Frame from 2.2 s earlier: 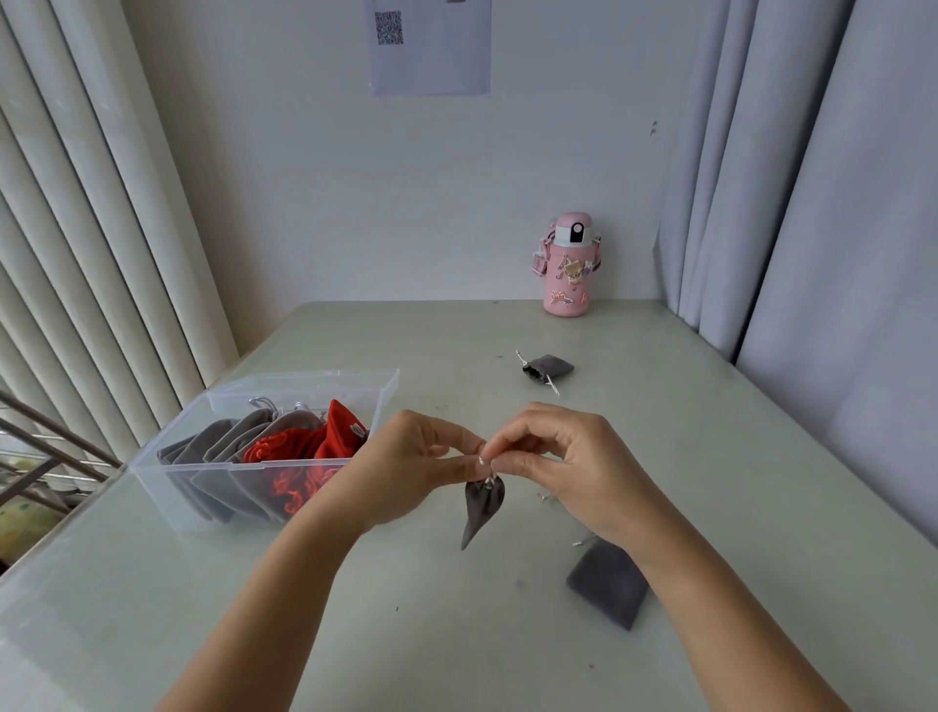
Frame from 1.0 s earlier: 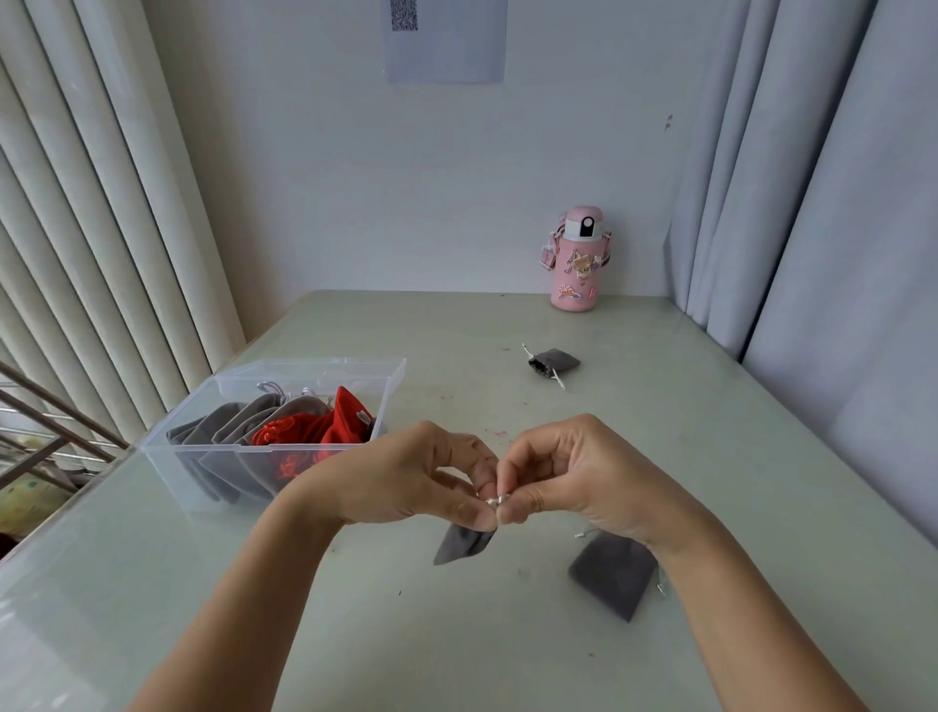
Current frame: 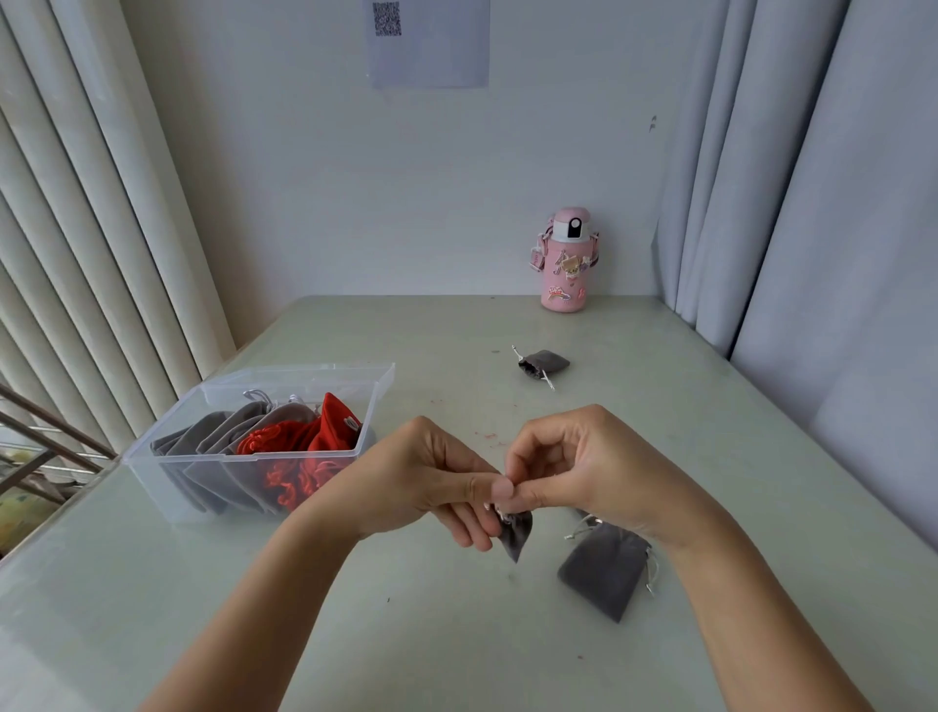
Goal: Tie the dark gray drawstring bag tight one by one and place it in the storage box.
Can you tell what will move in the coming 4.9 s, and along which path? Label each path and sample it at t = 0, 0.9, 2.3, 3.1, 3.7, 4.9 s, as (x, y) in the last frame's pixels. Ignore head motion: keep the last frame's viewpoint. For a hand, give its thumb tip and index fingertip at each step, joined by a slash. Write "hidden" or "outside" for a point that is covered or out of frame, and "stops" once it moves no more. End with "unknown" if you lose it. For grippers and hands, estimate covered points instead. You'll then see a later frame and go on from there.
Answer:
dark gray drawstring bag: (514, 531) (490, 487) (512, 518) (507, 527) (521, 531) (492, 491)
left hand: (510, 488)/(513, 506) (480, 441)/(495, 461) (500, 456)/(494, 464) (497, 468)/(497, 468) (489, 471)/(494, 479) (488, 433)/(487, 436)
right hand: (496, 513)/(508, 490) (488, 448)/(492, 454) (499, 462)/(501, 464) (495, 468)/(502, 471) (493, 472)/(501, 474) (500, 432)/(498, 440)

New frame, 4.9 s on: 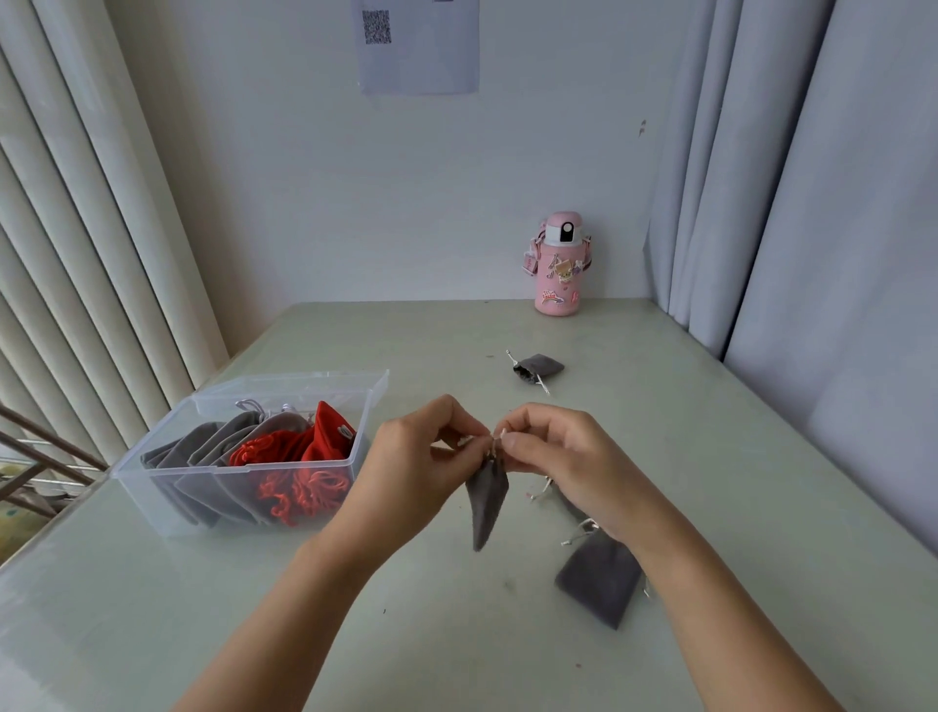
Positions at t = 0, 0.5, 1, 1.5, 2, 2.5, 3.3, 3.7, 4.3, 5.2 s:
dark gray drawstring bag: (487, 499) (473, 496) (484, 503) (479, 499) (489, 496) (486, 491) (479, 486) (488, 481) (517, 464) (505, 449)
left hand: (482, 441)/(481, 443) (486, 425)/(488, 422) (491, 434)/(488, 433) (491, 433)/(490, 427) (490, 435)/(490, 422) (482, 421)/(486, 422) (484, 424)/(476, 419) (483, 411)/(488, 418) (488, 416)/(492, 430) (461, 404)/(465, 405)
right hand: (494, 440)/(492, 447) (499, 436)/(494, 430) (504, 436)/(493, 429) (491, 438)/(496, 432) (504, 426)/(501, 425) (504, 426)/(498, 420) (495, 427)/(496, 426) (497, 413)/(492, 408) (504, 408)/(512, 412) (483, 442)/(489, 422)

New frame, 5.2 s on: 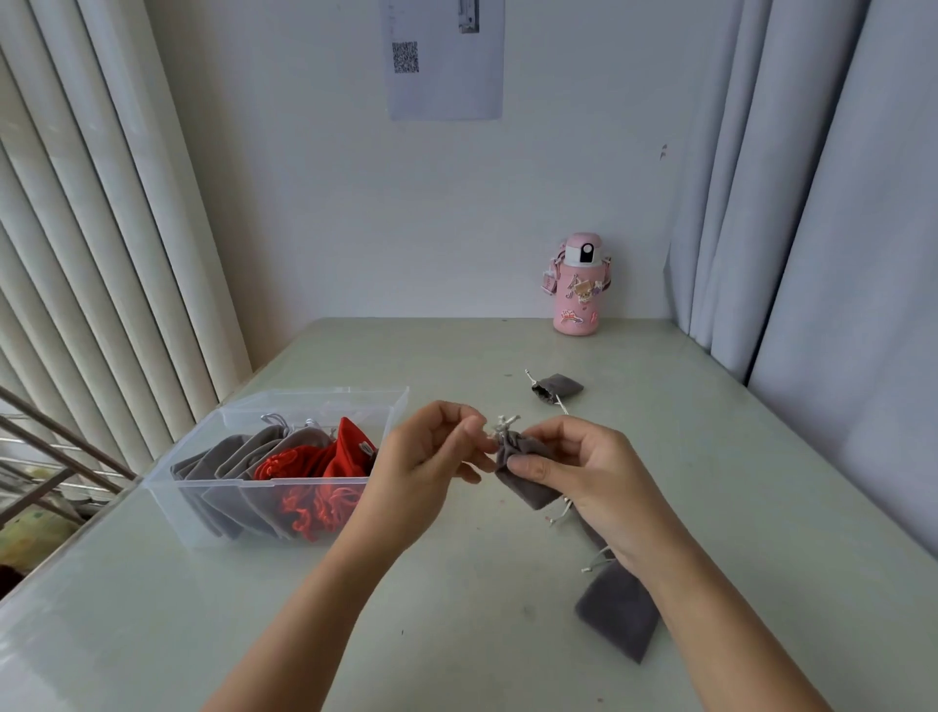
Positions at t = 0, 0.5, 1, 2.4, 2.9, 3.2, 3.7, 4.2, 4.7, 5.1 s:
dark gray drawstring bag: (528, 473) (453, 425) (386, 415) (367, 457) (364, 464) stops
dark gray drawstring bag: (591, 530) (591, 530) (591, 530) (591, 530) (591, 530) (615, 527) (599, 495) (540, 459) (523, 427) (510, 426)
left hand: (484, 425)/(487, 426) (429, 409)/(433, 410) (373, 405)/(374, 422) (356, 467)/(359, 458) (369, 426)/(368, 434) (491, 464)/(504, 470) (554, 481)/(552, 517) (507, 444)/(520, 440) (462, 422)/(470, 438) (458, 425)/(480, 438)
right hand: (504, 464)/(511, 444) (480, 495)/(496, 461) (480, 527)/(485, 500) (481, 525)/(483, 504) (595, 464)/(588, 449) (582, 496)/(618, 506) (564, 482)/(586, 481) (548, 435)/(532, 435) (569, 419)/(567, 440) (565, 413)/(552, 444)

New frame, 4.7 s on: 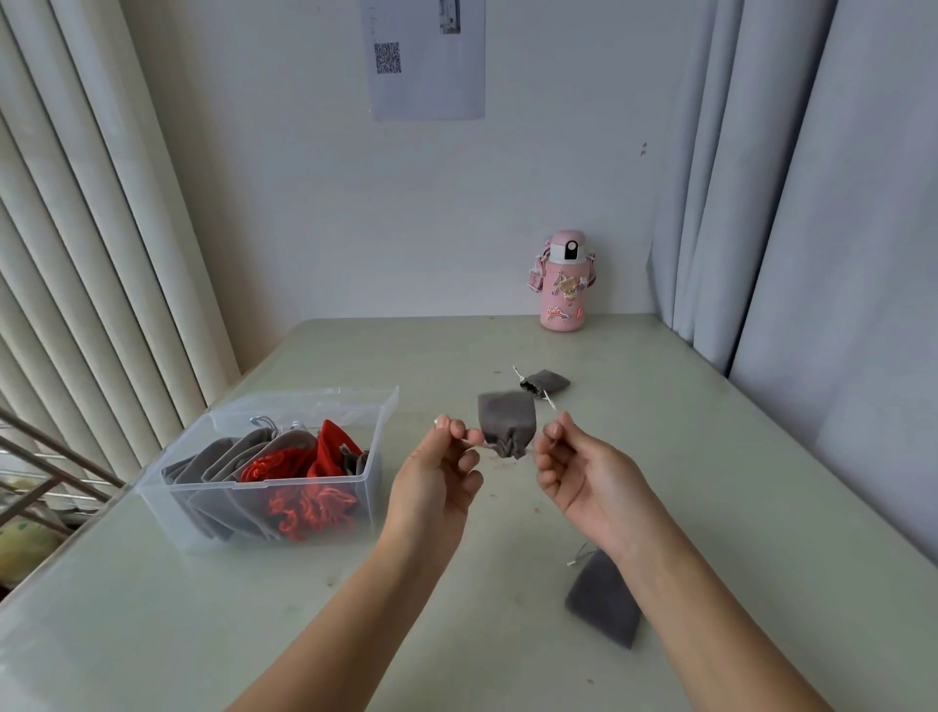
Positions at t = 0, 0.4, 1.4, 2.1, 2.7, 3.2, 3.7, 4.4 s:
dark gray drawstring bag: (507, 421) (498, 418) (525, 481) (511, 499) (543, 511) (543, 441) (530, 440) (527, 479)
left hand: (451, 418)/(460, 434) (448, 422)/(469, 434) (514, 440)/(532, 464) (495, 450)/(500, 446) (503, 451)/(504, 451) (479, 418)/(460, 432) (472, 426)/(462, 437) (501, 466)/(502, 492)
right hand: (555, 413)/(553, 433) (551, 408)/(539, 438) (506, 444)/(529, 432) (521, 433)/(505, 464) (515, 456)/(502, 450) (561, 405)/(542, 411) (564, 406)/(564, 423) (529, 476)/(530, 475)

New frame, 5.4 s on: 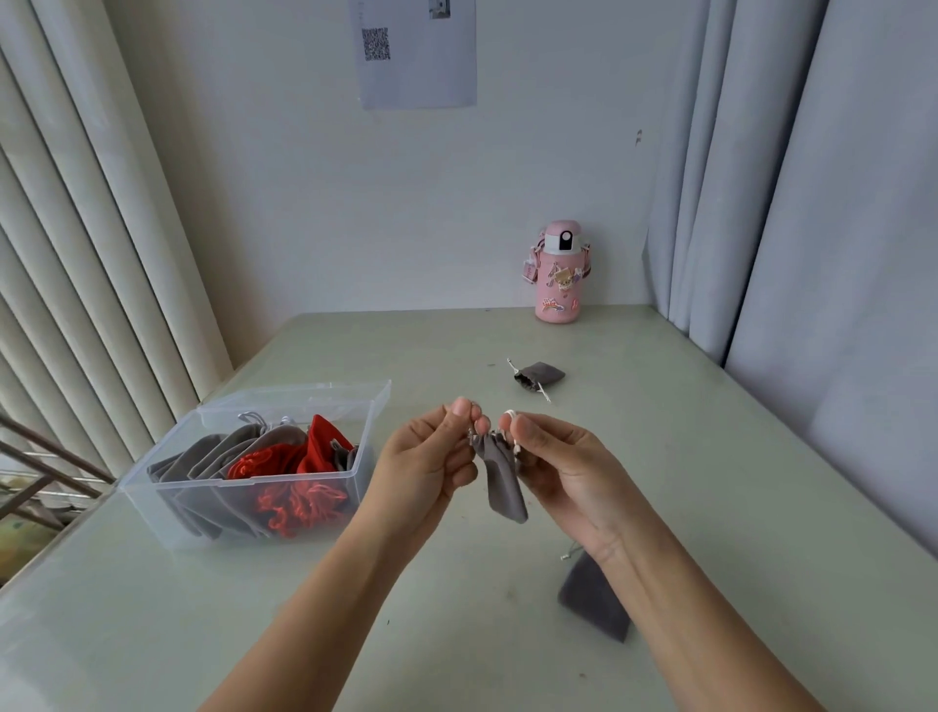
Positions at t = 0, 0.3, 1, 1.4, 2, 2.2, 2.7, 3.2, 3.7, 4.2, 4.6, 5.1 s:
dark gray drawstring bag: (503, 477) (496, 469) (482, 485) (475, 493) (450, 495) (465, 501) (478, 495) (488, 484) (479, 481) (466, 475) (504, 505) (517, 493)
left hand: (466, 401)/(489, 427) (471, 404)/(486, 420) (472, 443)/(490, 431) (486, 431)/(493, 432) (487, 425)/(494, 444) (490, 429)/(499, 444) (486, 436)/(492, 438) (490, 437)/(493, 427) (477, 424)/(497, 444) (479, 421)/(501, 454) (485, 444)/(491, 468) (481, 462)/(483, 480)
right hand: (513, 430)/(497, 428) (493, 431)/(487, 419) (492, 436)/(492, 434) (494, 430)/(485, 413) (482, 449)/(495, 428) (495, 454)/(505, 437) (488, 444)/(505, 436) (491, 436)/(505, 407) (504, 427)/(496, 439) (500, 430)/(486, 427) (488, 463)/(497, 455) (480, 455)/(470, 450)

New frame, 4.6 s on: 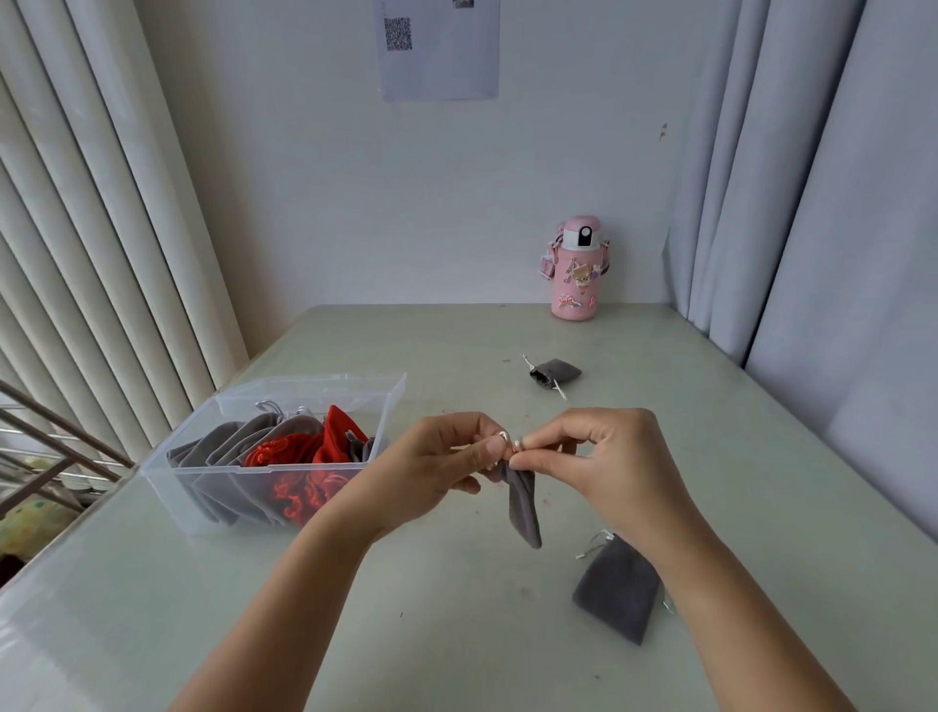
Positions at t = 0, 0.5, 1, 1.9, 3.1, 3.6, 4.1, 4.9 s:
dark gray drawstring bag: (522, 502) (537, 490) (538, 486) hidden (519, 469) (536, 491) (557, 497) (536, 506)
left hand: (504, 440)/(509, 464) (500, 457)/(501, 476) (497, 454)/(516, 474) (510, 457)/(527, 461) (503, 436)/(510, 457) (501, 446)/(513, 462) (516, 452)/(524, 462) (511, 454)/(502, 459)
right hand: (507, 459)/(516, 451) (500, 451)/(490, 445) (503, 453)/(504, 454) (517, 443)/(549, 455) (518, 431)/(522, 436) (515, 440)/(507, 445) (520, 446)/(524, 452) (514, 449)/(522, 456)

